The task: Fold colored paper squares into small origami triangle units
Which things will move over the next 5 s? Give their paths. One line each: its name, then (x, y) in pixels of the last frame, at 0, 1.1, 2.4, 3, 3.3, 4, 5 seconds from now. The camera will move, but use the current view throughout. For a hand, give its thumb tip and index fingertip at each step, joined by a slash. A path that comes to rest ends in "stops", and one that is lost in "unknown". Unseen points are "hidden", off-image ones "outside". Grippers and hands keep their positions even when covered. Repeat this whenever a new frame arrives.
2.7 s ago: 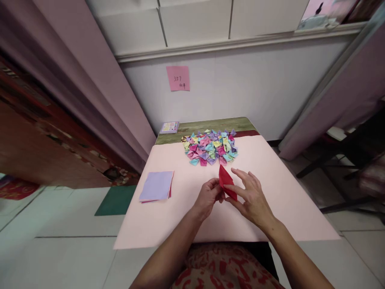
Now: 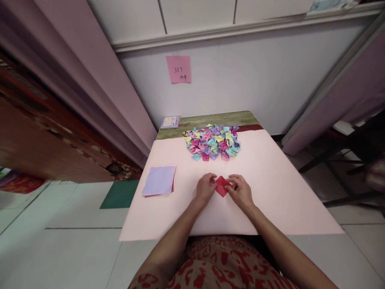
red origami paper: (222, 186) (222, 186) (223, 182) (221, 188) (220, 187) (221, 191) (228, 177)
left hand: (215, 185)/(217, 179) (218, 189)/(218, 179) (219, 185)/(220, 180) (218, 194)/(218, 195) (217, 189)/(215, 188) (217, 200)/(221, 196) (233, 175)/(230, 176)
right hand: (227, 186)/(226, 183) (229, 187)/(227, 184) (228, 185)/(227, 185) (228, 192)/(226, 192) (226, 186)/(228, 185) (219, 188)/(222, 186) (233, 171)/(232, 168)

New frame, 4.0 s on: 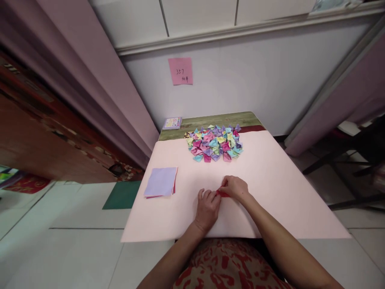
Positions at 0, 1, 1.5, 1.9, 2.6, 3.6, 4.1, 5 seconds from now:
red origami paper: (223, 193) (229, 179) (255, 172) (259, 173) (249, 170) (226, 214) (222, 225) (225, 216)
left hand: (218, 202)/(223, 198) (235, 177)/(232, 178) (258, 170)/(254, 172) (269, 173)/(263, 173) (245, 174)/(251, 171) (227, 217)/(225, 214) (225, 219)/(217, 204) (223, 219)/(225, 209)
right hand: (221, 190)/(224, 188) (235, 173)/(234, 170) (255, 168)/(249, 168) (266, 169)/(260, 171) (253, 179)/(253, 169) (230, 215)/(229, 212) (224, 214)/(224, 212) (224, 206)/(223, 205)

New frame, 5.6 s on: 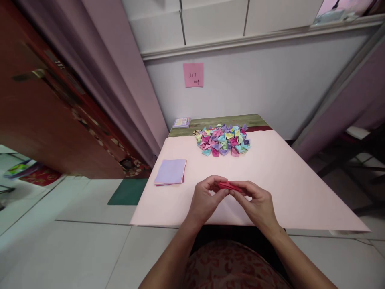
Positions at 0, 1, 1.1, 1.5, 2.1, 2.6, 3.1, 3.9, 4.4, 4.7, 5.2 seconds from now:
red origami paper: (230, 186) (233, 201) (234, 199) (232, 189) (231, 190) (230, 186) (230, 186) (231, 182) (227, 182) (229, 183) (227, 191)
left hand: (231, 191)/(228, 184) (233, 192)/(230, 192) (232, 191)/(228, 190) (229, 189)/(226, 187) (230, 189)/(225, 188) (235, 191)/(230, 191) (233, 190)/(231, 191) (229, 182)/(226, 178) (226, 182)/(224, 179) (225, 182)/(230, 178) (223, 189)/(228, 191)
right hand: (232, 192)/(231, 184) (231, 194)/(231, 196) (233, 190)/(232, 188) (237, 184)/(235, 187) (235, 184)/(233, 189) (233, 185)/(232, 189) (236, 186)/(235, 188) (237, 182)/(234, 181) (232, 183)/(231, 180) (233, 183)/(233, 178) (230, 188)/(229, 186)

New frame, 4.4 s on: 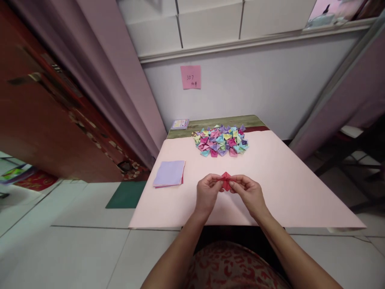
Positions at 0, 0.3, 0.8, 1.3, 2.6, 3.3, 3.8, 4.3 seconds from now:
red origami paper: (226, 181) (228, 183) (226, 191) (230, 185) (229, 182) (228, 183) (228, 180) (227, 180)
left hand: (224, 182)/(222, 179) (223, 182)/(228, 177) (222, 189)/(227, 192) (225, 183)/(228, 179) (226, 181)/(228, 183) (225, 180)/(225, 183) stops

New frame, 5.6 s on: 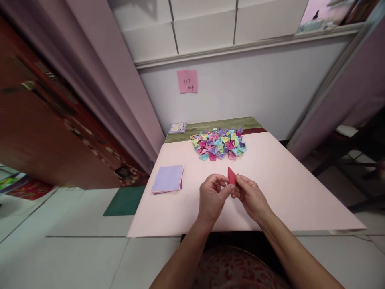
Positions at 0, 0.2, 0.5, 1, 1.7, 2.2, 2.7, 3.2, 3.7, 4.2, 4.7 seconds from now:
red origami paper: (232, 177) (229, 177) (229, 184) (229, 187) (229, 183) (232, 185) (234, 183) (233, 185) (229, 192) (223, 200) (227, 193)
left hand: (234, 185)/(228, 182) (233, 183)/(229, 183) (227, 182)/(229, 189) (233, 189)/(227, 189) (235, 186)/(232, 189) (238, 188)/(236, 189) (233, 185)/(235, 189) (233, 188)/(232, 186) (229, 188)/(229, 189) (227, 194)/(220, 181) (209, 184)/(208, 184)
right hand: (236, 176)/(232, 184) (234, 180)/(228, 185) (237, 181)/(228, 186) (233, 187)/(234, 188) (233, 186)/(232, 182) (239, 191)/(233, 189) (234, 190)/(232, 180) (235, 189)/(233, 187) (229, 191)/(228, 193) (225, 197)/(226, 202) (238, 186)/(236, 186)

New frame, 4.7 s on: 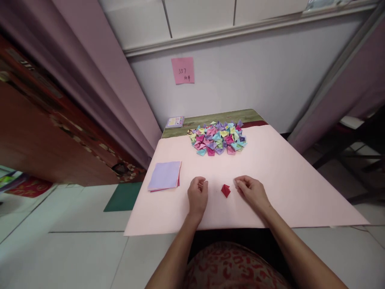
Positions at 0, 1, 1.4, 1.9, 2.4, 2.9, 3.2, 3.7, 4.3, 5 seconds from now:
red origami paper: (226, 190) (226, 190) (212, 188) (221, 189) (221, 190) (222, 190) (221, 190) (223, 189) (224, 186) (223, 182)
left hand: (206, 182)/(206, 182) (208, 188)/(207, 186) (210, 192)/(213, 191) (216, 189)/(221, 190) (213, 190)/(220, 191) (220, 193)/(219, 193) (217, 189)/(216, 192) (220, 188)/(220, 189) (219, 191)/(220, 189) (219, 185)/(219, 185)
right hand: (237, 183)/(235, 183) (227, 185)/(225, 182) (217, 184)/(214, 186) (230, 188)/(224, 188) (231, 190)/(223, 189) (230, 191)/(226, 192) (226, 190)/(229, 193) (225, 187)/(224, 190) (226, 188)/(224, 190) (226, 183)/(223, 185)

